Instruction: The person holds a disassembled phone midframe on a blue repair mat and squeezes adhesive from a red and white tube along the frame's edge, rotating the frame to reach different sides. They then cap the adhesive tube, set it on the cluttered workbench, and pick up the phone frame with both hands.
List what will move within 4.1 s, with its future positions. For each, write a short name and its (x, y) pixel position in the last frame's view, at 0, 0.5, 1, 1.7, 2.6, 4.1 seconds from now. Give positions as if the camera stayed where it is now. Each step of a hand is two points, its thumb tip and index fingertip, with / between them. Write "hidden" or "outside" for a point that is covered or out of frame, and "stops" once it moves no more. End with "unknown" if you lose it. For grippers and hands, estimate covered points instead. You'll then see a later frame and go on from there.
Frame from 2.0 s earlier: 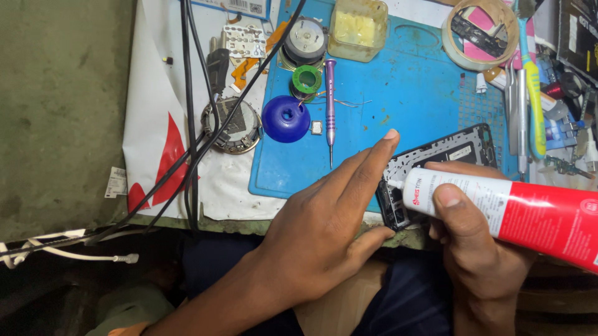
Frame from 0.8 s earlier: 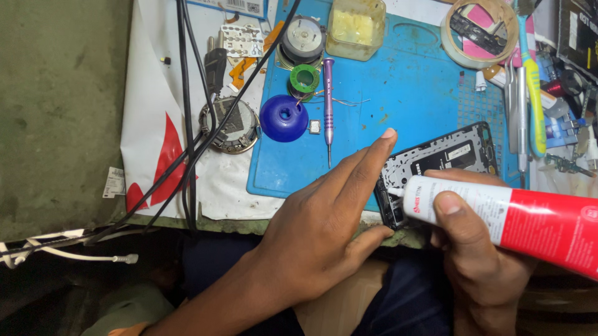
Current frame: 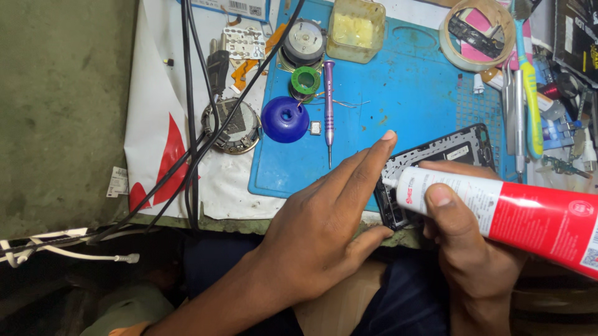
red and white adhesive tube: (500, 211) (501, 215) (500, 217) (502, 212) (504, 206) (513, 237)
right hand: (437, 188)/(434, 170) (440, 194)/(435, 175) (437, 193)/(435, 175) (439, 186)/(439, 168) (442, 180)/(443, 162) (456, 213)/(449, 191)

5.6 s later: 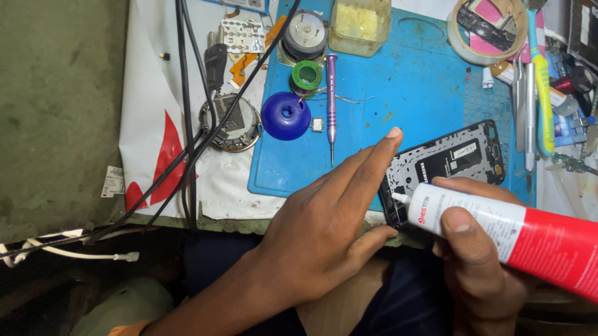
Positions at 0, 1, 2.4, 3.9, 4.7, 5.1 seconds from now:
red and white adhesive tube: (517, 236) (512, 235) (510, 244) (505, 252) (511, 252) (496, 283)
left hand: (391, 238)/(390, 128) (392, 238)/(393, 129) (391, 239)/(390, 130) (383, 238)/(381, 129) stops
right hand: (456, 211)/(450, 185) (449, 211)/(446, 186) (450, 222)/(446, 196) (448, 233)/(441, 204) (460, 232)/(450, 201) (544, 231)/(419, 224)

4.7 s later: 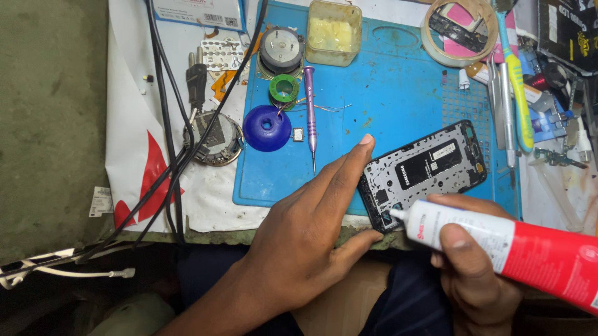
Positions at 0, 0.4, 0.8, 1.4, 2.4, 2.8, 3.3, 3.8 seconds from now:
red and white adhesive tube: (509, 248) (498, 281) (475, 277) (453, 276) (563, 279) (548, 278) (561, 281) (562, 279)
left hand: (377, 244)/(364, 135) (384, 242)/(367, 134) (383, 238)/(372, 131) (379, 235)/(377, 137) (370, 240)/(363, 144) (370, 242)/(360, 145) (369, 243)/(359, 148) (355, 246)/(345, 154)
right hand: (457, 231)/(446, 200) (542, 225)/(418, 225) (489, 229)/(403, 224) (414, 260)/(458, 210) (479, 230)/(504, 232) (496, 248)/(501, 250) (579, 335)/(571, 236) (586, 309)/(531, 241)

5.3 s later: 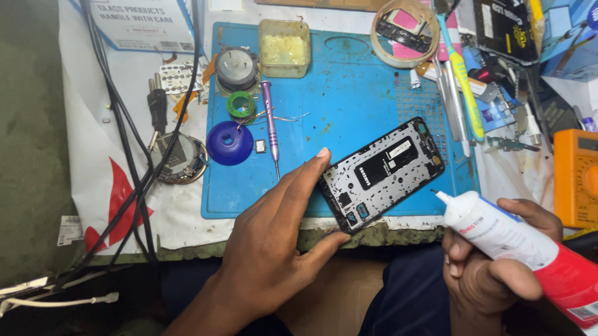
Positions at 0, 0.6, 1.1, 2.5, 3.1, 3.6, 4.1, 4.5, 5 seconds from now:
red and white adhesive tube: (533, 257) (517, 244) (417, 230) (376, 266) (383, 277) (384, 280) (383, 274) (381, 271) (378, 267)
small white tube cap: (415, 79) (415, 79) hidden (470, 272) (443, 290) (442, 296) (440, 293) (438, 291) (437, 286)
purple precision screwdriver: (271, 129) (260, 116) (285, 128) stops
left hand: (343, 240)/(322, 152) (327, 229)/(304, 141) (333, 222)/(304, 132) (406, 286)/(389, 268) (413, 299)/(403, 275) (413, 303)/(405, 278) (413, 297)/(397, 274) (409, 290)/(393, 271) (389, 273)/(381, 262)
right hand: (524, 283)/(512, 210) (453, 238)/(554, 205) (427, 217)/(436, 190) (465, 212)/(451, 197) (452, 250)/(440, 231) (450, 254)/(438, 234) (445, 252)/(438, 231) stops

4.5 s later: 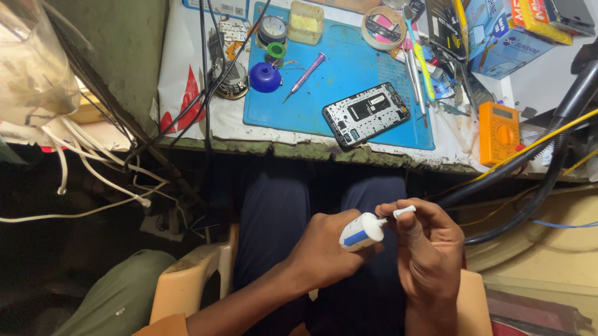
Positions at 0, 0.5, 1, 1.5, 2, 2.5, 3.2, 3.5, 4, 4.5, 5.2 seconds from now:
red and white adhesive tube: (359, 233) (357, 230) (358, 229) (358, 229) (355, 227) (337, 231) (306, 90) (319, 56) (339, 50) stops
small white tube cap: (405, 213) (405, 212) (408, 212) (402, 214) (388, 218) (387, 244) hidden hidden hidden hidden hidden
left hand: (381, 250)/(368, 238) (365, 237)/(359, 228) (360, 239)/(358, 231) (359, 239)/(358, 231) (354, 234)/(356, 222) (345, 236)/(348, 228) (367, 109)/(344, 69) (362, 74)/(352, 37) (351, 97)/(346, 65) (317, 112)/(315, 93) (432, 6)/outside
right hand: (408, 217)/(404, 202) (408, 218)/(405, 204) (413, 218)/(409, 203) (407, 219)/(404, 203) (385, 226)/(393, 208) (383, 245)/(395, 238) (457, 99)/(457, 95) outside outside outside outside

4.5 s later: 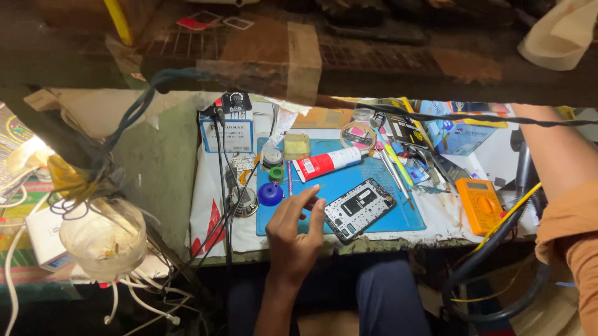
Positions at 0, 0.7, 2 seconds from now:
black LCD screen box: (405, 129) hidden (357, 183)
left hand: (320, 203)/(315, 188) (396, 108)/(381, 83) (345, 222)/(332, 182)
right hand: (470, 52)/(475, 26) (430, 81)/(436, 62) (353, 187)/(340, 168)

